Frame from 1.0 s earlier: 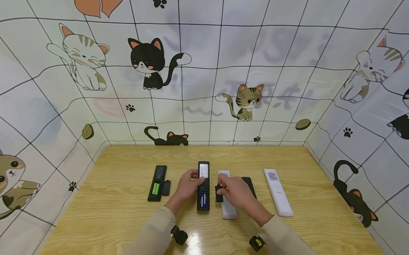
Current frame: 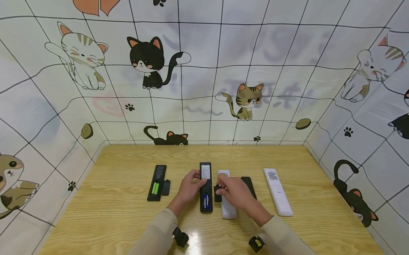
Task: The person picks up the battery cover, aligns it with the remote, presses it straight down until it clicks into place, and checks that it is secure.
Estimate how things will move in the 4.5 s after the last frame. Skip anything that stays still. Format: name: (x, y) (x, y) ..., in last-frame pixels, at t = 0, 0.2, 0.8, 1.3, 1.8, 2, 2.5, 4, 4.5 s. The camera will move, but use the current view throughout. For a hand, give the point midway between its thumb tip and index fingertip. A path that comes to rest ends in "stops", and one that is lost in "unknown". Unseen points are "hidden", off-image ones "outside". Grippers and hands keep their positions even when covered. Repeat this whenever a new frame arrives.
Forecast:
black battery cover: (218, 193) (215, 193) (207, 193) (207, 194) (206, 195) (207, 196) (207, 197) stops
right hand: (220, 189) (216, 189) (208, 189) (208, 191) (207, 191) (207, 191) (207, 193) (208, 198) (208, 198)

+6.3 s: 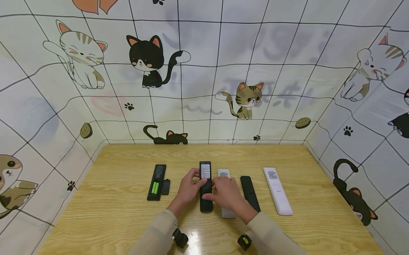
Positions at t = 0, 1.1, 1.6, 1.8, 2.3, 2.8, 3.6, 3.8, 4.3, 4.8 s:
left hand: (207, 175) (207, 175) (207, 175) (207, 175) (207, 175) (207, 174) (208, 181) (208, 183) stops
right hand: (210, 192) (210, 194) (210, 192) (210, 191) (210, 192) (210, 195) (227, 179) (228, 180) stops

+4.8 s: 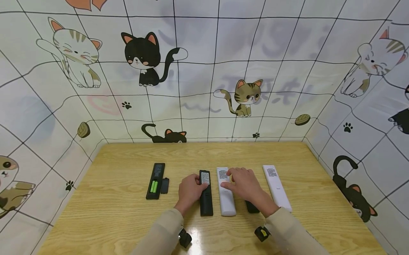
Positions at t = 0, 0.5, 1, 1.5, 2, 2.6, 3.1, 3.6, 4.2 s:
left hand: (207, 183) (206, 183) (203, 180) (187, 171) (160, 167) (154, 171) (156, 171) stops
right hand: (227, 181) (226, 182) (223, 183) (211, 186) (194, 189) (177, 188) (170, 183) stops

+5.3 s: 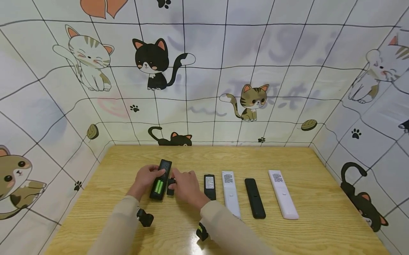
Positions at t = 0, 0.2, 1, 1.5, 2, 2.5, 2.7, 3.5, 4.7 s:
black remote with green batteries: (161, 180) (160, 177) (178, 184) (187, 188) stops
black battery cover: (171, 187) (173, 185) (193, 187) (200, 189) (202, 190) (190, 195) stops
left hand: (163, 169) (163, 166) (180, 172) (189, 175) stops
right hand: (173, 183) (175, 182) (195, 183) (202, 185) (203, 186) (192, 190) stops

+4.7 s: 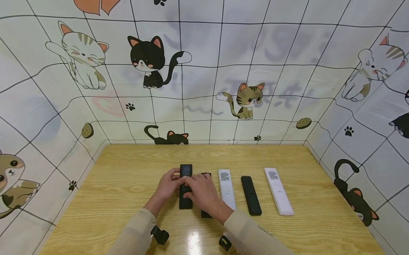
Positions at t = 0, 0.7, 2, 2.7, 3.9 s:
black remote with green batteries: (186, 187) (186, 186) (186, 186) (186, 186) (185, 195)
black battery cover: (186, 197) (186, 197) (186, 197) (186, 197) (185, 205)
left hand: (187, 174) (187, 174) (187, 174) (187, 173) (186, 183)
right hand: (187, 191) (190, 187) (191, 191) (190, 189) (200, 190)

